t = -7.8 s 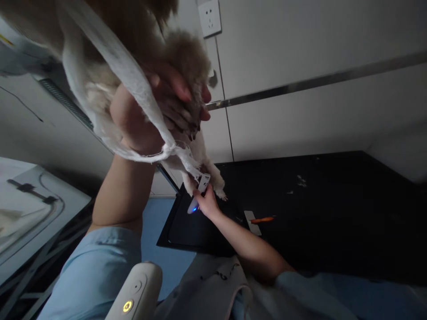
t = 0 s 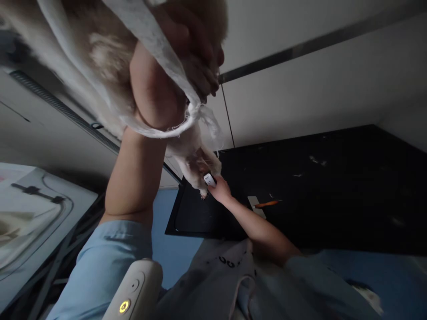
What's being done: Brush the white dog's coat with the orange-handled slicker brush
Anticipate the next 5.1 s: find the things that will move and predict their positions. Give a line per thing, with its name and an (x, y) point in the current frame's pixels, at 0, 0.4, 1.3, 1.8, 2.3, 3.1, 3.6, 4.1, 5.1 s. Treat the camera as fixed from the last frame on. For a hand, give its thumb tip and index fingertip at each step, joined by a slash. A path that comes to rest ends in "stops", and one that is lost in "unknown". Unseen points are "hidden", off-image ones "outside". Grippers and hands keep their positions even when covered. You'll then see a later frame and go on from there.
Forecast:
white fluffy dog: (170, 93) (165, 94) (166, 89) (164, 86) (166, 83) (163, 80) (164, 83) (152, 71) (164, 55)
white electric hair clipper: (213, 184) (209, 177) (215, 175) (209, 175) (218, 173) (213, 173) (213, 174) (213, 172) (215, 188)
left hand: (149, 34)/(186, 49) (122, 43)/(175, 38) (126, 41)/(204, 63) (132, 27)/(200, 72) (117, 57)/(218, 74) (141, 43)/(216, 79) (124, 58)/(216, 79) (147, 23)/(208, 91) (146, 26)/(207, 77)
right hand: (209, 186)/(210, 180) (202, 175)/(204, 173) (207, 175)/(203, 170) (205, 174)/(204, 172) (210, 172)/(206, 171) (203, 171)/(202, 168) (206, 172)/(204, 169) (205, 172)/(204, 169) (211, 180)/(208, 180)

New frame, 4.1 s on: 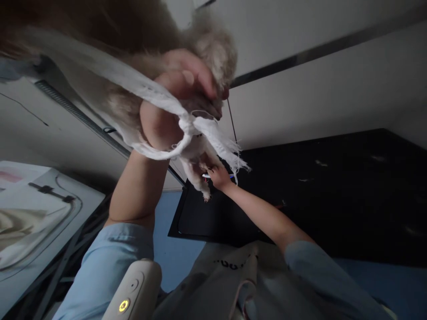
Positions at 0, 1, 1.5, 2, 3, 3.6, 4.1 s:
white fluffy dog: (160, 89) (171, 78) (163, 68) (161, 55) (174, 117) (207, 153) hidden
white electric hair clipper: (216, 176) (218, 191) (217, 186) (216, 179) (298, 203) (314, 207) (314, 207)
orange-handled slicker brush: (279, 210) (279, 210) (279, 210) (279, 210) (279, 210) (251, 223) (204, 269)
left hand: (157, 48)/(210, 105) (157, 55)/(209, 95) (84, 64)/(188, 79) (173, 70)/(197, 102) (237, 142)/(235, 152) (214, 207)/(218, 207) unknown
right hand: (208, 175)/(207, 173) (214, 183)/(211, 184) unknown

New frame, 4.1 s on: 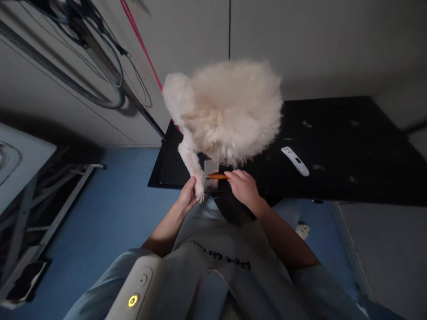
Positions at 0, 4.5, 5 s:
orange-handled slicker brush: (216, 176) (265, 40) (267, 84)
right hand: (226, 182)/(218, 178) (230, 109)/(229, 116) (231, 132)/(231, 138)

